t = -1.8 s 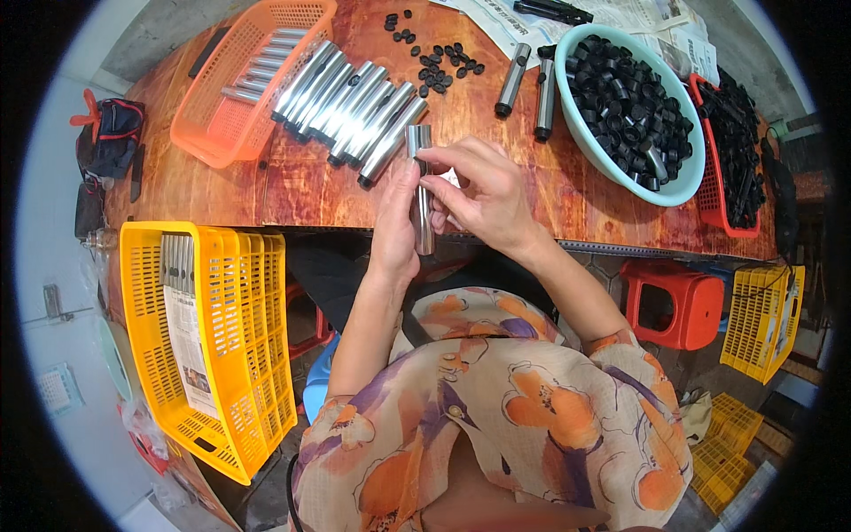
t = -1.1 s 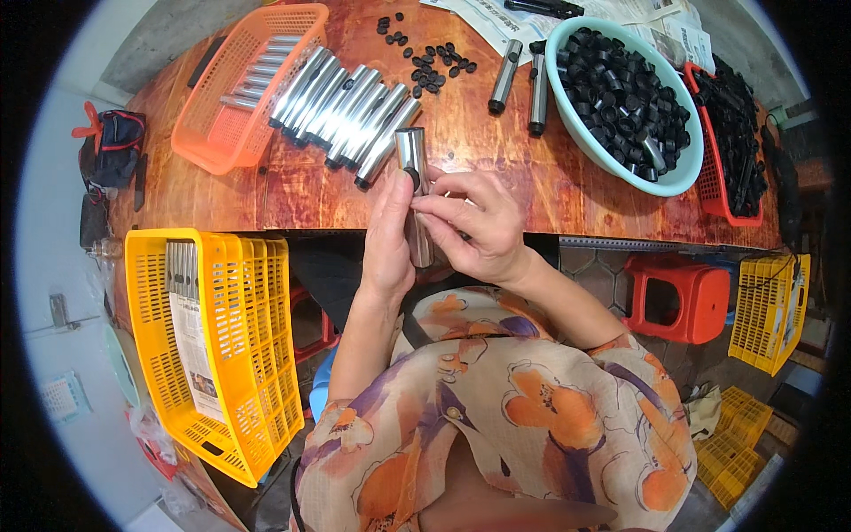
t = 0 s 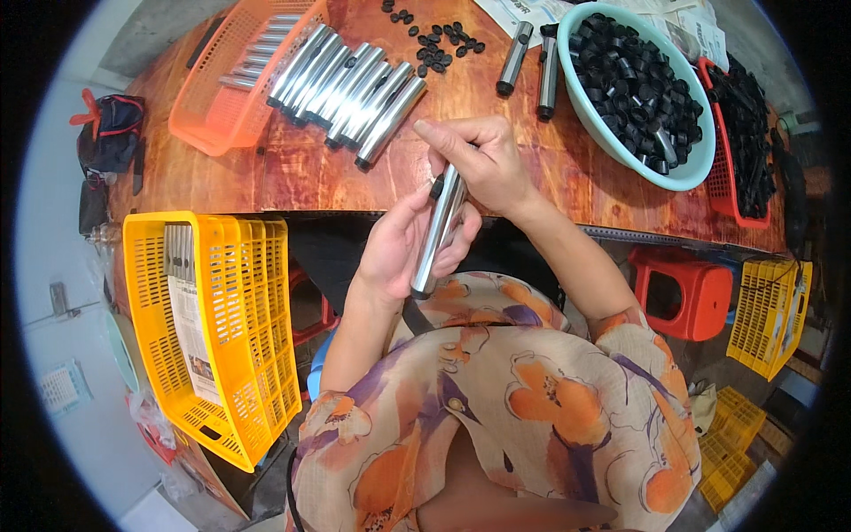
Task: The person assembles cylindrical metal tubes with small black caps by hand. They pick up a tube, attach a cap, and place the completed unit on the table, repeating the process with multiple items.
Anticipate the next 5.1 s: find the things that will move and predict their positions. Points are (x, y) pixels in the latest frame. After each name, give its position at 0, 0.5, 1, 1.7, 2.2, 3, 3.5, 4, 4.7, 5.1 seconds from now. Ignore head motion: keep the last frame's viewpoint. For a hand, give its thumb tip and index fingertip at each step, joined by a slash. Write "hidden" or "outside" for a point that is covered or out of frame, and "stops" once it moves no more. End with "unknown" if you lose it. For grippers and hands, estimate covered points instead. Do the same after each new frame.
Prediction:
silver metal tube: (440, 223) (438, 207) (433, 230) (428, 245) (420, 220) (419, 227) (472, 210) (465, 187) (444, 193) (431, 182)
black round end cap: hidden hidden hidden hidden hidden hidden hidden (522, 93) (444, 131) (386, 149)
left hand: (429, 185)/(473, 196) (455, 215)/(435, 190) (449, 222)/(457, 226) (449, 220)/(451, 237) (459, 236)/(443, 251) (453, 230)/(451, 250) (443, 188)/(486, 201) (437, 165)/(484, 170) (430, 176)/(460, 162) (356, 157)/(393, 128)
right hand: (424, 135)/(436, 169) (422, 145)/(439, 167) (400, 175)/(424, 174) (397, 167)/(402, 158) (401, 168)/(404, 161) (393, 174)/(400, 163) (580, 45)/(584, 38) (531, 109)/(519, 81) (471, 183)/(442, 112) (450, 227)/(447, 165)

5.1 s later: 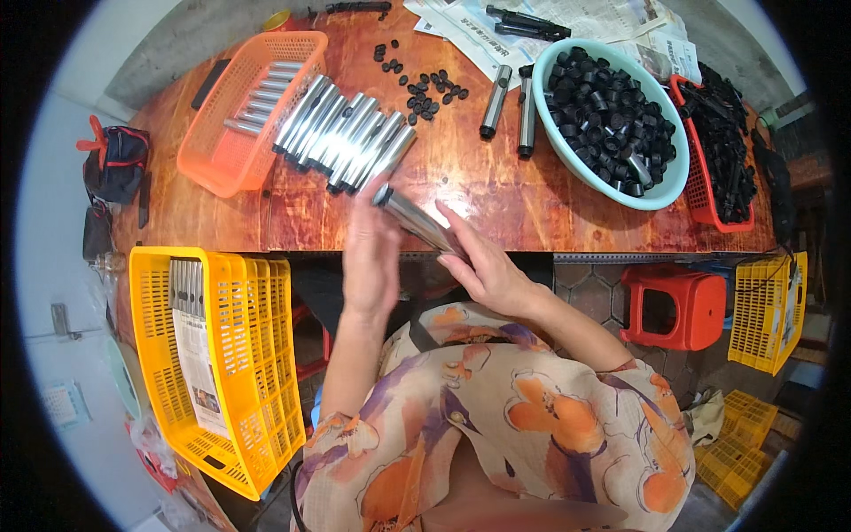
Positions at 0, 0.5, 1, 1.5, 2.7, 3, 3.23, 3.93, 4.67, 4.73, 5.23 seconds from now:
silver metal tube: (423, 223) (449, 308) (457, 184) (477, 134) (485, 99) stops
silver metal tube: (390, 160) (390, 160) (390, 160) (395, 153) (392, 228) (394, 231) (387, 229) (397, 238) (402, 249) stops
black round end cap: (383, 196) hidden hidden hidden (479, 131) stops
small black oval button: hidden hidden hidden hidden (440, 183) (425, 200) (412, 206) (393, 216) (391, 227) (393, 227) (410, 225)
left hand: (357, 202)/(388, 175) (456, 367)/(474, 257) (377, 172)/(368, 162) (399, 168)/(387, 147) (374, 207)/(401, 201) (403, 211)/(406, 200) (408, 213)/(395, 198) (370, 215)/(400, 206) (365, 219)/(409, 221) (368, 220)/(411, 222) (404, 226)/(413, 207)
right hand: (443, 263)/(437, 207) (456, 313)/(445, 291) (475, 222)/(462, 184) (467, 167)/(484, 135) (440, 188)/(443, 175) (432, 197)/(429, 201) (418, 208)/(411, 202) (407, 228)/(392, 207) (423, 229)/(414, 217) (424, 229)/(415, 218) (424, 225)/(424, 217)

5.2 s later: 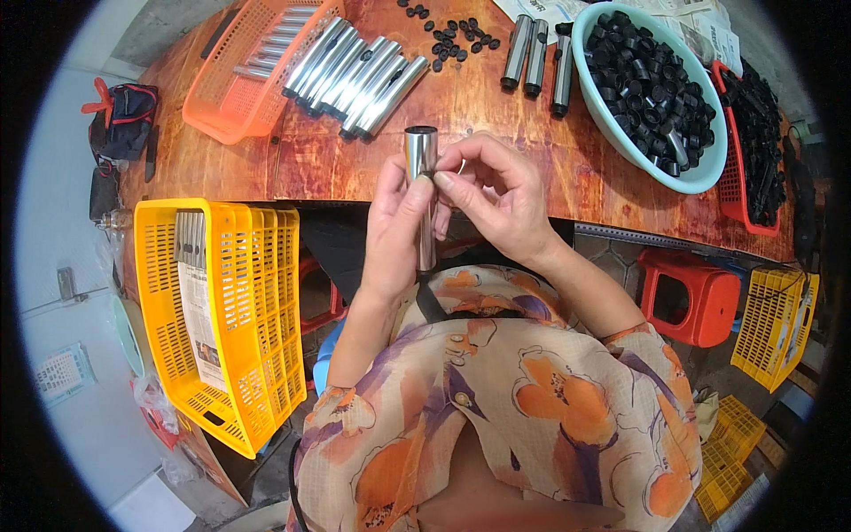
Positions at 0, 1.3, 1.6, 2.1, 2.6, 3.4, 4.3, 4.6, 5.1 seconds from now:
silver metal tube: (423, 198) (416, 202) (421, 207) (445, 240) (449, 221) (437, 248) (437, 233) (428, 217) (432, 227)
small black oval button: (428, 177) (413, 192) (426, 201) (444, 213) hidden hidden hidden hidden hidden
left hand: (421, 177)/(432, 158) (406, 192)/(418, 169) (412, 177)/(432, 173) (434, 202)/(464, 224) (461, 236)/(447, 204) (446, 215)/(451, 230) (458, 225)/(453, 244) (450, 215)/(460, 223) (453, 224)/(466, 237)
right hand: (444, 178)/(444, 169) (429, 196)/(436, 219) (433, 172)/(439, 186) (434, 183)/(449, 198) (423, 181)/(456, 195) (393, 168)/(395, 148) (390, 169)/(395, 152) (387, 157)/(393, 142) (396, 159)/(403, 146)

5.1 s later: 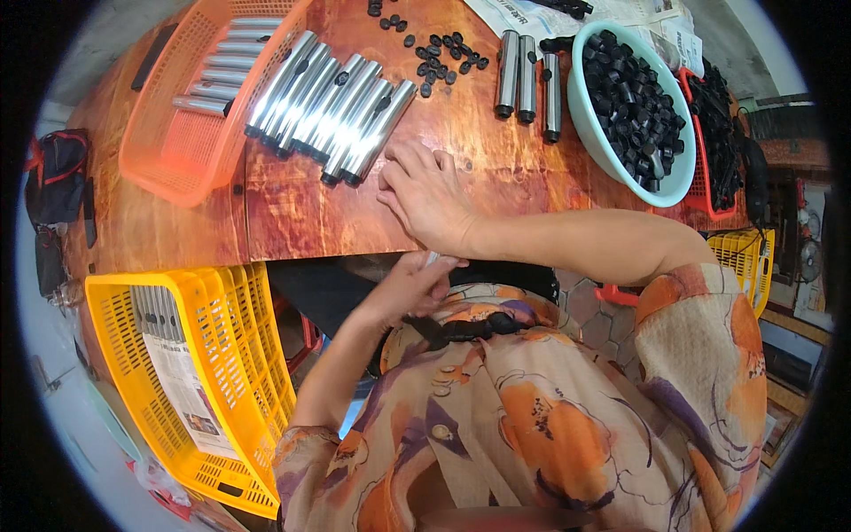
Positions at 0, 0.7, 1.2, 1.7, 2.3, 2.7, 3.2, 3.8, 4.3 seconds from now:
silver metal tube: (431, 263) (433, 263) (443, 243) (457, 271) (435, 223) (440, 232) (405, 232) (426, 242) (418, 235)
small black oval button: hidden hidden (442, 235) (463, 244) (454, 214) (461, 215) (449, 224) (442, 223) (423, 232)
left hand: (455, 259)/(465, 268) (454, 263)/(453, 260) (448, 251)/(427, 231) (452, 249)/(463, 242) (445, 238)/(422, 210) (451, 236)/(438, 202) (439, 220)/(437, 225) (390, 225)/(426, 208) (382, 229)/(417, 201)
right hand: (387, 197)/(392, 182) (389, 199)/(394, 183) (460, 249)/(444, 222) (483, 245)/(465, 229) (453, 228)/(459, 209) (471, 213)/(457, 213) (456, 222)/(444, 230) (446, 240)/(463, 224) (436, 247)/(450, 240)

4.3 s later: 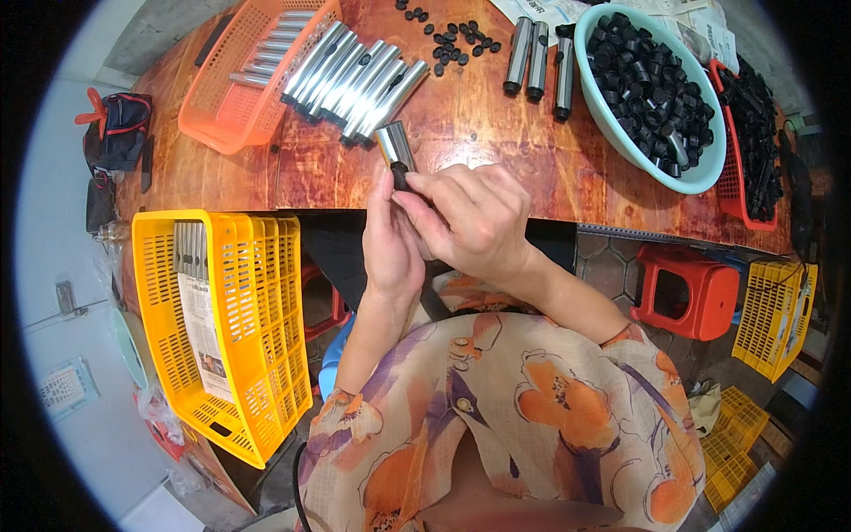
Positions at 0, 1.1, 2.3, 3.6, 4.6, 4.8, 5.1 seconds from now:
silver metal tube: (404, 186) (427, 209) (454, 222) (445, 239) (431, 241) stops
small black oval button: (402, 178) (420, 190) hidden hidden hidden hidden hidden
left hand: (372, 177)/(405, 155) (397, 171)/(445, 190) (472, 229)/(471, 221) (473, 235)/(460, 252) (460, 242)/(449, 251) (464, 239)/(452, 250) (463, 232)/(449, 245)
right hand: (415, 195)/(424, 187) (444, 161)/(446, 135) (431, 164)/(462, 178) (404, 180)/(402, 161) (393, 186)/(395, 159) (391, 188)/(393, 160) (386, 183)/(389, 158)

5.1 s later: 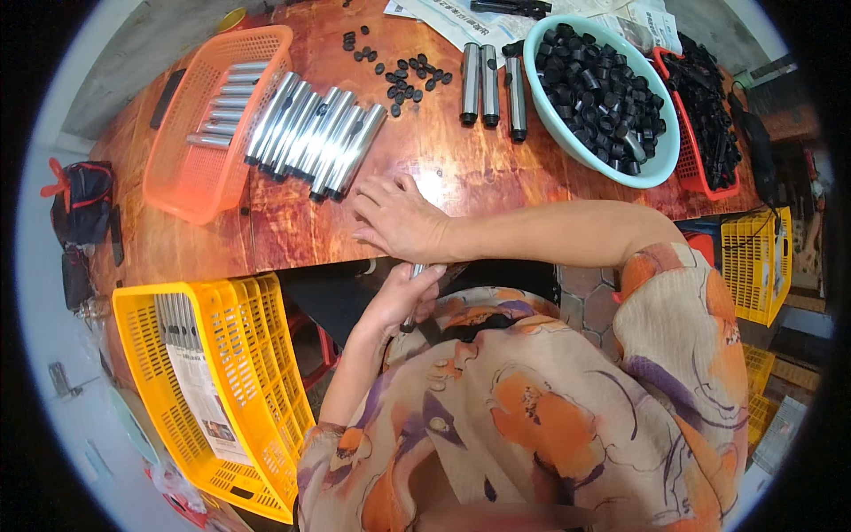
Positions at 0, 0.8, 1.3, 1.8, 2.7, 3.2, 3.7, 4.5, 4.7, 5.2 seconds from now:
silver metal tube: (415, 281) (425, 196) (434, 218) (414, 235) (444, 223) (479, 225) (478, 220) (450, 277) (472, 346) (433, 248)
black round end cap: hidden hidden hidden hidden hidden (527, 140) (494, 174) hidden hidden hidden
small black oval button: hidden (421, 196) hidden hidden hidden hidden hidden hidden (456, 358) (412, 240)
left hand: (443, 268)/(433, 282) (411, 219)/(384, 183) (423, 227)/(396, 186) (433, 195)/(434, 199) (424, 197)/(455, 187) (474, 206)/(492, 199) (471, 209)/(489, 209) (458, 273)/(464, 214) (492, 425)/(504, 325) (327, 207)/(346, 184)
right hand: (362, 234)/(361, 209) (414, 204)/(410, 187) (425, 212)/(414, 191) (422, 246)/(410, 212) (596, 93)/(609, 90) (542, 148)/(521, 120) (501, 194)/(480, 153) (475, 286)/(465, 252) (496, 352)/(465, 322) (476, 274)/(443, 237)

